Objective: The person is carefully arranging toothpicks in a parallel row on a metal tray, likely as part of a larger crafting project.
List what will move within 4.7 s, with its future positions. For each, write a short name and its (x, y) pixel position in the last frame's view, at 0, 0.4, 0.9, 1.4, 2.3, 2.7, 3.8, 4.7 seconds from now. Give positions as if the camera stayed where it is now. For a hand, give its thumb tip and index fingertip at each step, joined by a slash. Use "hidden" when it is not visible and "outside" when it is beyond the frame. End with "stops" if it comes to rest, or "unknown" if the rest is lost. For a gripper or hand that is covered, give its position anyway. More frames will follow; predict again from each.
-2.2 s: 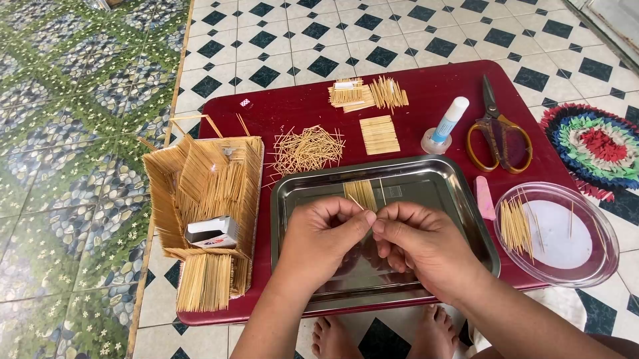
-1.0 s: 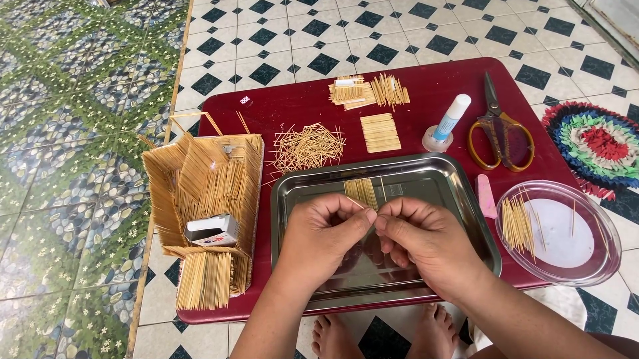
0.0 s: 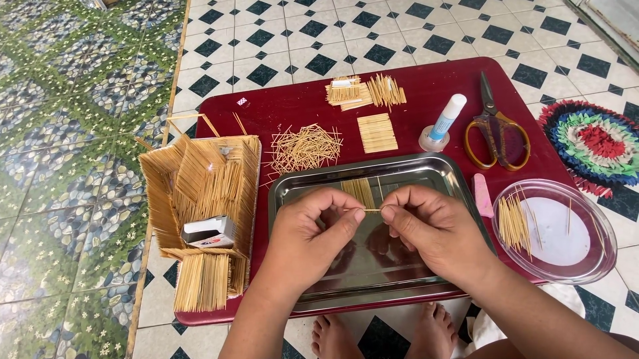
wooden toothpick: (370, 210) (372, 211) (372, 209) (390, 187) (362, 196) (366, 207) (322, 131) hidden
left hand: (359, 214)/(360, 212) (355, 212)/(358, 213) (355, 214)/(358, 210) (352, 212)/(352, 201) (366, 205)/(373, 205) (370, 210)/(373, 208) (326, 208)/(334, 214) (280, 167)/(307, 178)
right hand: (387, 209)/(384, 218) (389, 207)/(383, 218) (390, 207)/(386, 213) (403, 194)/(407, 190) (380, 228)/(382, 199) (369, 229)/(378, 208) (330, 130)/(329, 128) (301, 245)/(317, 243)

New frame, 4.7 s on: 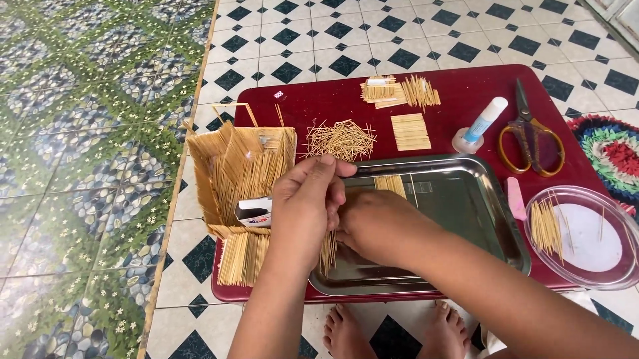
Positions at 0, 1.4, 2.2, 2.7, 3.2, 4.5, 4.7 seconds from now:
wooden toothpick: hidden (402, 205) (426, 215) (428, 210) (414, 205) (413, 210) (413, 211)
wooden toothpick: hidden (403, 214) (407, 223) (392, 202) (388, 203) stops
wooden toothpick: hidden (403, 214) (407, 223) (392, 202) (388, 203) stops
left hand: (329, 157)/(352, 169) (407, 203)/(407, 213) (413, 213)/(416, 219) (395, 208)/(408, 216) (415, 208)/(409, 216) (420, 213)/(414, 220) (417, 211)/(414, 219)
right hand: (336, 235)/(351, 235) (423, 208)/(412, 212) (431, 197)/(431, 207) (435, 194)/(434, 203) (411, 246)/(414, 178) (412, 239)/(409, 187) (409, 242)/(408, 189)

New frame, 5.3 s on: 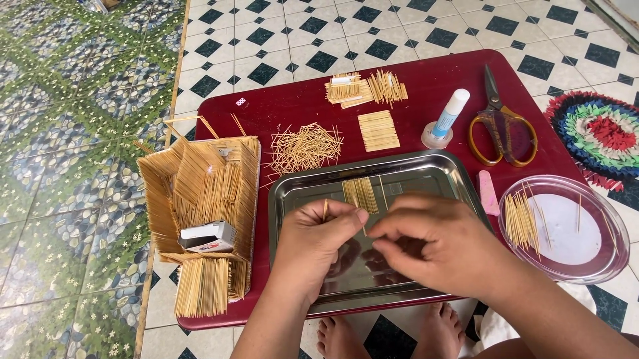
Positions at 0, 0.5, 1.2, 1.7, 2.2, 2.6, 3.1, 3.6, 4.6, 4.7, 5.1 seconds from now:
wooden toothpick: (361, 220) (375, 223) (375, 221) (375, 220) (375, 219) (364, 210) (371, 225) (342, 150) (340, 145) stops
wooden toothpick: (326, 211) (341, 218) (341, 217) (344, 218) (345, 218) (325, 209) (340, 216) (339, 214) (336, 208) (345, 208) (366, 220)
wooden toothpick: (326, 211) (341, 218) (341, 217) (344, 218) (345, 218) (325, 209) (340, 216) (339, 214) (336, 208) (345, 208) (365, 220)
left hand: (365, 213)/(361, 220) (381, 227)/(377, 228) (384, 227)/(378, 229) (386, 228)/(378, 230) (381, 223)/(381, 228) (363, 207)/(357, 217) (378, 223)/(371, 229) (314, 187)/(329, 199) (339, 197)/(363, 190) (347, 199)/(370, 189) (372, 211)/(394, 204)
right hand: (373, 244)/(374, 239) (376, 252)/(368, 201) (376, 245)/(373, 197) (377, 246)/(372, 197) (376, 245)/(373, 195) (383, 228)/(379, 210) (378, 255)/(364, 201) (343, 174)/(342, 137) (400, 208)/(391, 173) (388, 222)/(376, 177) (377, 251)/(368, 186)

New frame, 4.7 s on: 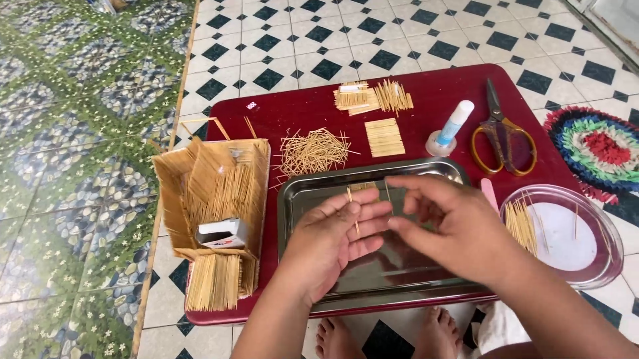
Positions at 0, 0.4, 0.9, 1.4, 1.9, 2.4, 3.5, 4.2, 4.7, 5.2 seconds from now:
wooden toothpick: (353, 211) (374, 223) (373, 222) (371, 219) (382, 219) (381, 221) stops
wooden toothpick: (353, 211) (373, 223) (372, 223) (369, 221) hidden hidden hidden hidden hidden hidden
left hand: (357, 203)/(378, 194) (381, 215)/(401, 209) (377, 213)/(398, 207) (372, 211)/(392, 205) (383, 221)/(381, 221) (387, 223)/(386, 227) (388, 224)/(385, 230) (386, 225)/(385, 230) stops
right hand: (395, 226)/(385, 182) (384, 254)/(378, 190) (379, 250)/(372, 195) (380, 250)/(372, 197) (381, 247)/(384, 192) (381, 252)/(381, 196) stops

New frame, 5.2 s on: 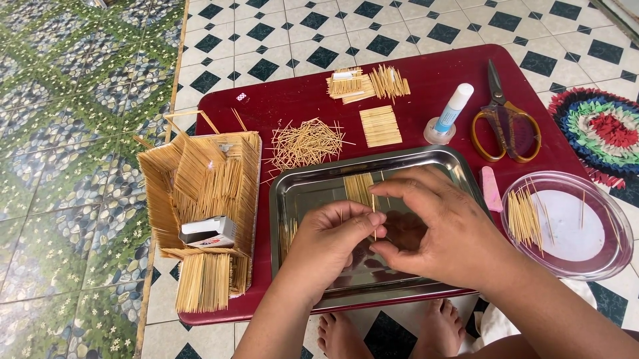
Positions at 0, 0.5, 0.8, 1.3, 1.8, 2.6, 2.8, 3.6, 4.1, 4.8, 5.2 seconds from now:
wooden toothpick: (374, 217) (378, 211) (368, 209) (378, 217) (374, 220) (327, 142) hidden hidden hidden hidden hidden
left hand: (378, 215)/(384, 220) (378, 220)/(380, 220) (375, 211)/(371, 221) (381, 217)/(378, 223) (377, 218)/(377, 224) (322, 205)/(340, 195) (327, 203)/(348, 189) (369, 205)/(371, 211) (374, 212)/(380, 207) (380, 219)/(381, 227) (384, 222)/(378, 226)
right hand: (378, 246)/(374, 193) (393, 213)/(383, 193) (383, 233)/(387, 228) (384, 244)/(369, 192) (379, 253)/(368, 194) (332, 139)/(336, 140) (330, 142)/(332, 133) (376, 256)/(372, 182) (374, 253)/(370, 192) stops

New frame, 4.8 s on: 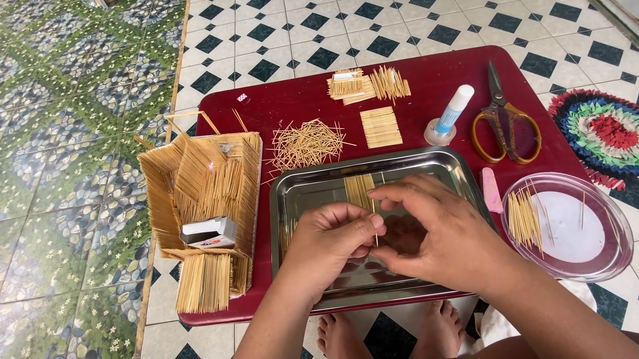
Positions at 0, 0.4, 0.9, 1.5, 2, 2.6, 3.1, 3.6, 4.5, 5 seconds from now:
wooden toothpick: (375, 222) (376, 221) (375, 222) (379, 216) (380, 216) (373, 216) (372, 216) (373, 216) (362, 206) (377, 228)
left hand: (381, 220)/(381, 228) (384, 223)/(379, 226) (382, 222)/(378, 228) (382, 214)/(384, 215) (381, 214)/(382, 220) (376, 210)/(375, 217) (376, 210)/(378, 215) (375, 209)/(381, 213) (371, 207)/(368, 217) (385, 231)/(384, 242)
right hand: (377, 254)/(372, 195) (376, 253)/(373, 196) (378, 256)/(371, 195) (373, 248)/(377, 190) (383, 243)/(376, 190) (382, 252)/(370, 178) (379, 252)/(370, 181) (379, 251)/(370, 183) (384, 225)/(387, 226) (385, 267)/(365, 198)

